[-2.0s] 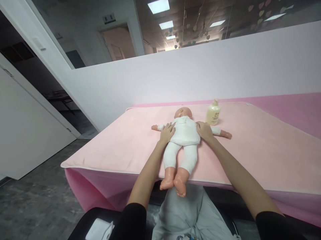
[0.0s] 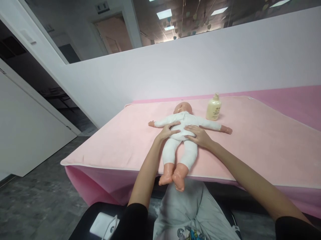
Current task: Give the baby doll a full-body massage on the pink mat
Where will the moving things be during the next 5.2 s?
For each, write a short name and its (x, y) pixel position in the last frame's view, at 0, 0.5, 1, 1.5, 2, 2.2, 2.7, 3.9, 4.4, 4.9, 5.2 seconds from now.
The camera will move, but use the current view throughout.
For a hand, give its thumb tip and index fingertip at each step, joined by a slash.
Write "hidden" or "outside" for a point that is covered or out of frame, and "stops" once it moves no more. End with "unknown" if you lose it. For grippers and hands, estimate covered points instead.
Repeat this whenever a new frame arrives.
left hand: (181, 131)/(182, 123) (181, 128)/(181, 126) (181, 128)/(182, 126) (183, 128)/(183, 130) (182, 123)/(183, 118) (182, 127)/(183, 121) (182, 123)/(183, 122) (183, 119)/(184, 116) (178, 119)/(179, 117) (171, 122)/(173, 122) (174, 125)/(176, 123)
right hand: (185, 136)/(183, 129) (192, 123)/(190, 122) (187, 123)/(186, 122) (186, 126)/(185, 123) (186, 125)/(184, 124) (186, 125)/(185, 124) (188, 117)/(187, 122) (188, 120)/(189, 118) (191, 120)/(189, 115) (195, 121)/(194, 120) (201, 118)/(198, 116)

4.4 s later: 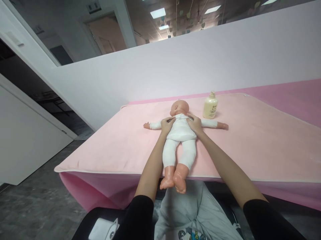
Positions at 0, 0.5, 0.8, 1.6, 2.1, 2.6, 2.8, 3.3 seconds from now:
left hand: (175, 119)/(176, 117) (168, 122)/(170, 122) (171, 124)/(173, 123) (171, 123)/(173, 122) (170, 123)/(173, 122) (171, 124)/(173, 122) (171, 124)/(173, 122) (170, 123)/(170, 122)
right hand: (188, 119)/(186, 114) (192, 120)/(192, 119) (198, 117)/(195, 114) (196, 119)/(193, 118) stops

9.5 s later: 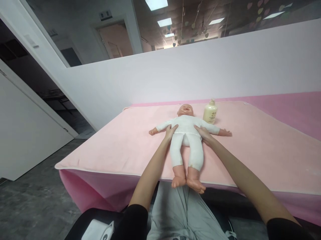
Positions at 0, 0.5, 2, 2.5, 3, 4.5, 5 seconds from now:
left hand: (179, 125)/(177, 125) (179, 126)/(177, 125) (175, 106)/(177, 103) (182, 104)/(183, 104) (179, 107)/(180, 104) (178, 110)/(182, 105) (183, 108)/(182, 105)

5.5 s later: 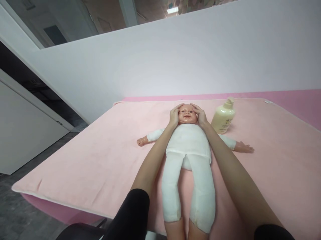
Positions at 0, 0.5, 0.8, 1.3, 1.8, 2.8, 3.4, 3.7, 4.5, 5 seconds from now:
left hand: (179, 110)/(184, 105) (186, 108)/(185, 104) (186, 108)/(185, 104) (180, 109)/(185, 105) (179, 109)/(184, 105) (179, 109)/(184, 104) (187, 110)/(185, 103) (188, 122)/(183, 103) (184, 119)/(182, 104) (185, 118)/(180, 103)
right hand: (192, 109)/(190, 104) (190, 108)/(190, 105) (189, 109)/(191, 106) (193, 108)/(191, 105) (194, 109)/(191, 105) (195, 110)/(191, 105) (190, 108)/(190, 103) (188, 119)/(193, 103) (191, 120)/(193, 104) (191, 115)/(193, 104)

